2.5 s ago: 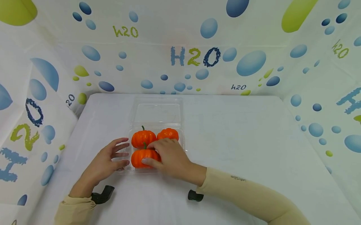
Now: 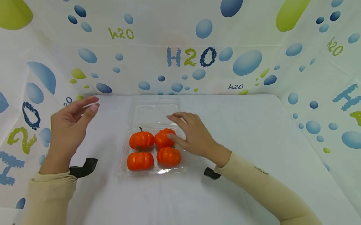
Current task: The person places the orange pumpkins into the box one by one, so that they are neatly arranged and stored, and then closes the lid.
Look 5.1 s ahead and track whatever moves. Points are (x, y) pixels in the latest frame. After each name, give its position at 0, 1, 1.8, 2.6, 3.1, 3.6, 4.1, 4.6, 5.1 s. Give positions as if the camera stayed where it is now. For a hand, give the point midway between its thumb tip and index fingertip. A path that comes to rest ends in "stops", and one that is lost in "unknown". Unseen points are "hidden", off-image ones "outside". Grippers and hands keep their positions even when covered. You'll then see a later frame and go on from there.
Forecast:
clear plastic clamshell box: (153, 140) (153, 140) (153, 140) (153, 133) (151, 140) (151, 147) (150, 150) stops
left hand: (92, 103) (86, 89) (103, 105) (97, 95) (101, 112) (106, 141) (111, 158) (112, 172) (111, 174)
right hand: (163, 126) (198, 88) (189, 104) (186, 96) (182, 115) (181, 136) (180, 152) (177, 171) (176, 175)

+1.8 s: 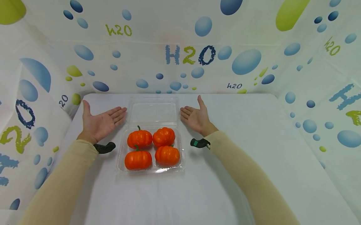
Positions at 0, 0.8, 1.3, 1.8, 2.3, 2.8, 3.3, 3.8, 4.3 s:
clear plastic clamshell box: (152, 139) (152, 132) (150, 139) (150, 146) (149, 149) (148, 150) stops
left hand: (100, 103) (94, 93) (98, 110) (104, 141) (108, 158) (110, 172) (109, 174) (107, 176) (106, 176)
right hand: (187, 102) (185, 95) (181, 114) (180, 135) (178, 151) (176, 170) (174, 174) stops

